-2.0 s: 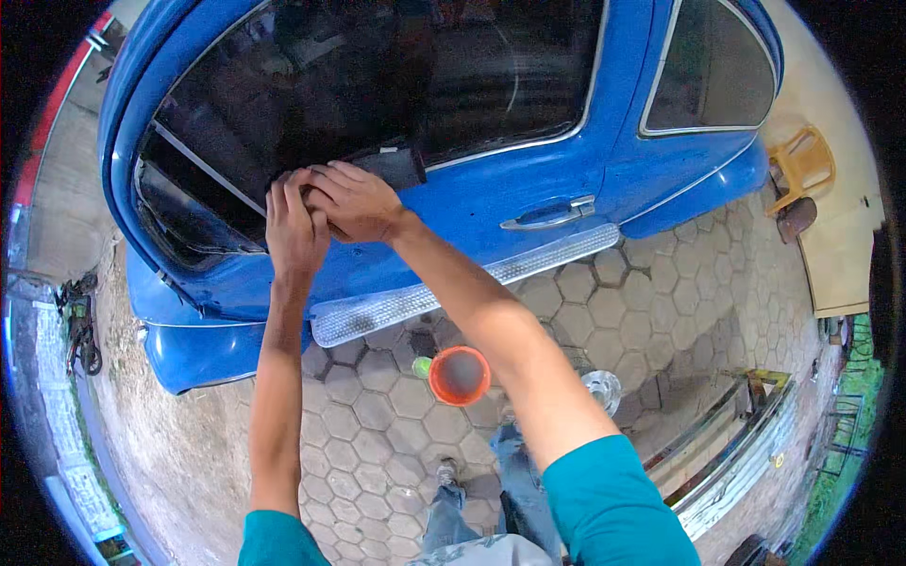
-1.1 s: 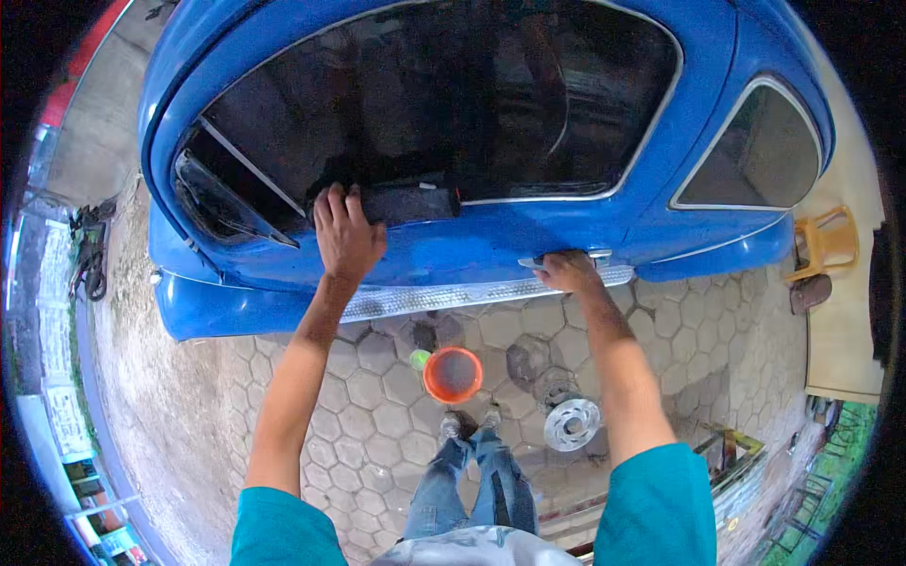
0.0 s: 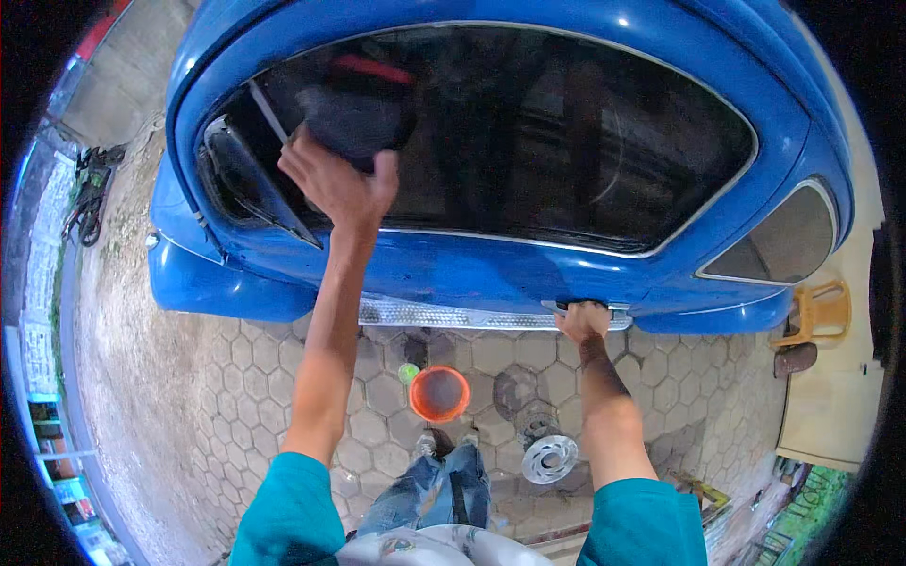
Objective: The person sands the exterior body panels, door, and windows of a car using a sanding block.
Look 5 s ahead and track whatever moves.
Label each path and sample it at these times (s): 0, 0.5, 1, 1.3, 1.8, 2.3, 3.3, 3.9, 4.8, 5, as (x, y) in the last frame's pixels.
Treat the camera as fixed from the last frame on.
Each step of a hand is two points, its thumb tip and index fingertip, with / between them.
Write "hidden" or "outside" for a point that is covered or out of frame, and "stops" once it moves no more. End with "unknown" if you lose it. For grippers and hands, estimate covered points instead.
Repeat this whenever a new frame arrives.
dark grey sanding block with red end: (354, 120) (442, 147) (568, 213) (630, 148) (608, 201) (609, 205) (380, 181) (400, 203) (333, 282) (307, 248)
left hand: (398, 154)/(321, 125) (477, 165)/(421, 110) (597, 234)/(617, 188) (671, 181)/(693, 122) (638, 215)/(658, 174) (634, 228)/(677, 196) (406, 200)/(350, 160) (440, 223)/(423, 171) (332, 266)/(306, 268) (316, 247)/(281, 240)
right hand: (555, 316)/(572, 313) (555, 320)/(569, 316) (547, 322)/(563, 318) (545, 323)/(559, 317) (544, 323)/(557, 320) (543, 321)/(557, 318) (547, 323)/(561, 312) (554, 319)/(568, 311) (579, 312)/(590, 310) (579, 313)/(590, 308)

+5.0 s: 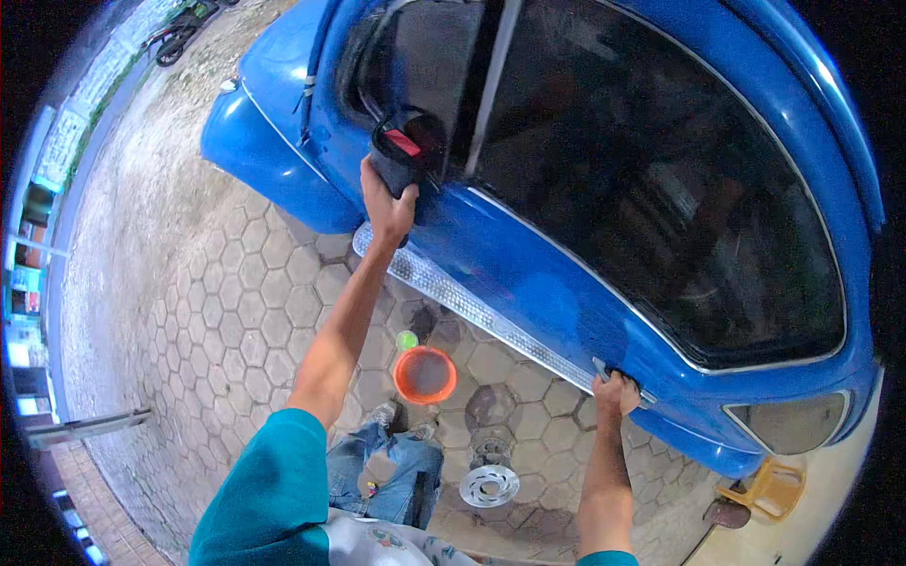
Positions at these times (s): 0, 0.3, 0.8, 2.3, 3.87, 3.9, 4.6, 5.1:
dark grey sanding block with red end: (396, 177) (396, 173) (411, 205) (530, 273) (474, 244) (484, 247) (590, 344) (603, 411)
left hand: (408, 182)/(374, 154) (407, 177)/(372, 152) (421, 198)/(382, 175) (557, 315)/(585, 270) (529, 268)/(512, 211) (528, 268)/(509, 211) (608, 364)/(611, 315) (619, 409)/(616, 363)
right hand: (599, 376)/(610, 377) (604, 379)/(615, 379) (605, 374)/(615, 380) (587, 381)/(602, 378) (587, 371)/(599, 371) (587, 372)/(599, 372) (560, 369)/(571, 354) (615, 410)/(625, 384)

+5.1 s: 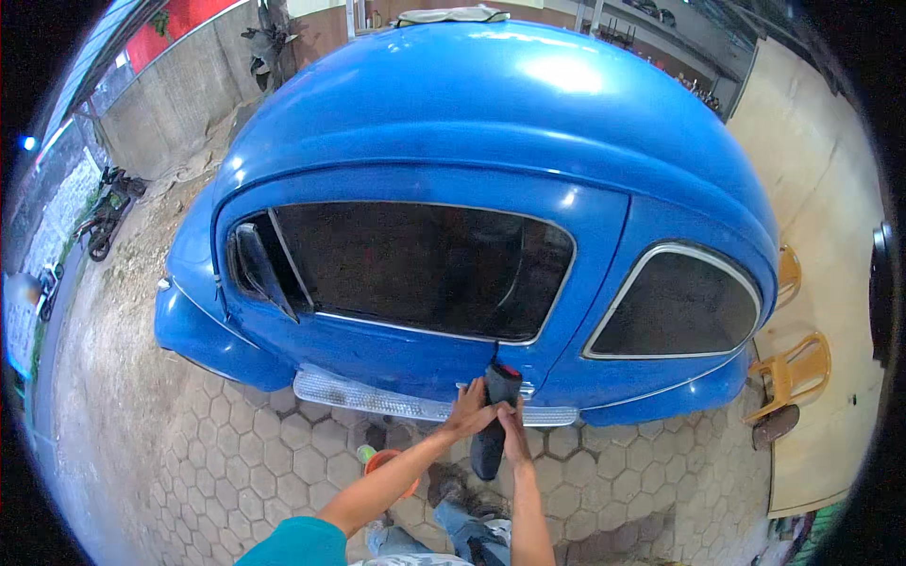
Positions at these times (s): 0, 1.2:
dark grey sanding block with red end: (494, 417) (591, 295)
left hand: (502, 408)/(487, 379) (419, 188)/(417, 147)
right hand: (496, 410)/(504, 390) (565, 283)/(614, 268)

